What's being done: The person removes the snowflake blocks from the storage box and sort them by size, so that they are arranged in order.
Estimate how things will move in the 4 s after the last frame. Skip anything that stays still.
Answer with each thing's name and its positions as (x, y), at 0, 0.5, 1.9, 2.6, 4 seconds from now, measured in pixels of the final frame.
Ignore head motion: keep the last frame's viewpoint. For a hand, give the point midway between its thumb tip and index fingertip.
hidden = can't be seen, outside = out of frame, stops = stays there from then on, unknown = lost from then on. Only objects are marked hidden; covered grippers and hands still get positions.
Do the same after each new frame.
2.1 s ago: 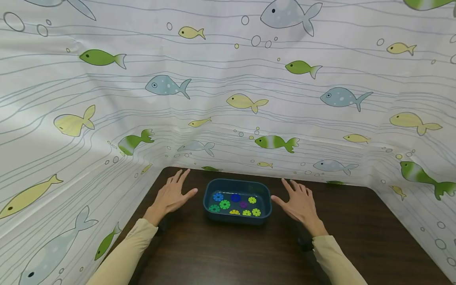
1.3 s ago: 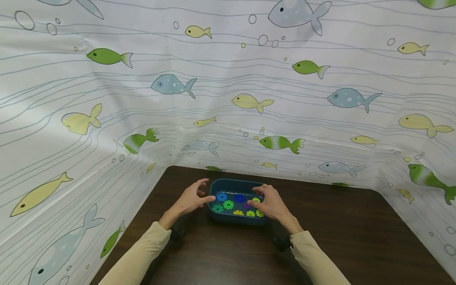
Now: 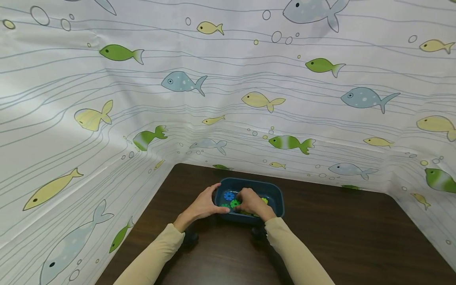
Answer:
green snowflake block: (234, 204) (234, 204) (279, 202) (290, 209) (287, 212)
right hand: (231, 206) (230, 209) (275, 205) (288, 212) (284, 214)

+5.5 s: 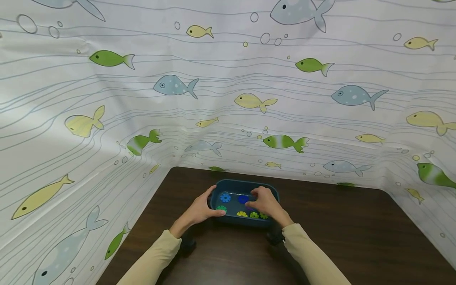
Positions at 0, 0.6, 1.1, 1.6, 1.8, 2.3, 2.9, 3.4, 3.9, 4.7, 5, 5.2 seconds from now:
dark blue snowflake block: (244, 199) (244, 199) (242, 199) (241, 199) (241, 199) (244, 199) (254, 199) (271, 200) (288, 205) (295, 212) stops
right hand: (245, 201) (240, 203) (238, 204) (237, 205) (238, 206) (239, 201) (249, 201) (267, 203) (285, 207) (293, 215) stops

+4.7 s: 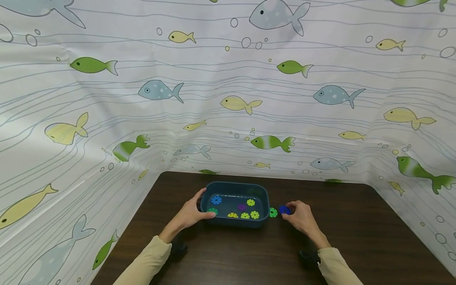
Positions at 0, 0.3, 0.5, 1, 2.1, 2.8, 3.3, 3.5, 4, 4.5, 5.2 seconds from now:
right hand: (282, 213) (282, 215) (281, 215) (281, 215) (258, 205) (235, 216) (231, 219) stops

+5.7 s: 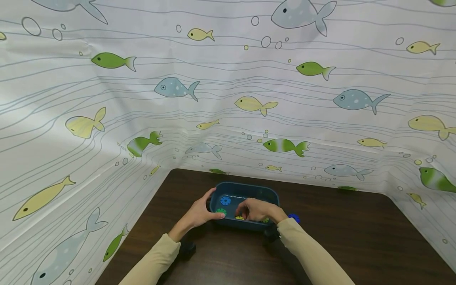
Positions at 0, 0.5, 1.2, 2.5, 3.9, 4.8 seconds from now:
yellow snowflake block: (240, 218) (240, 218) (243, 214) (281, 209) (308, 219) (307, 219)
right hand: (239, 221) (237, 221) (240, 218) (278, 213) (305, 222) (305, 223)

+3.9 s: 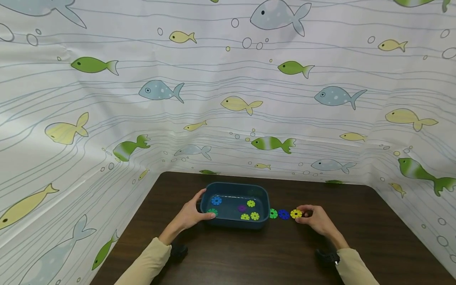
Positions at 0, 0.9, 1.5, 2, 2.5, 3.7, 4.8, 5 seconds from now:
right hand: (294, 217) (294, 218) (293, 216) (280, 206) (257, 204) (212, 213) (208, 216) (207, 216)

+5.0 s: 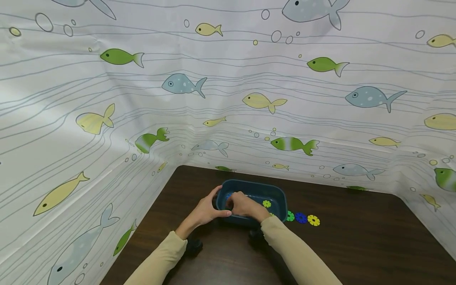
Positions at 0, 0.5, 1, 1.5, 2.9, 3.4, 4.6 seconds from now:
teal green snowflake block: (228, 211) (231, 212) (235, 213) (236, 214) (251, 209) (269, 208) (318, 217)
right hand: (223, 214) (227, 215) (231, 216) (233, 216) (248, 213) (265, 212) (315, 221)

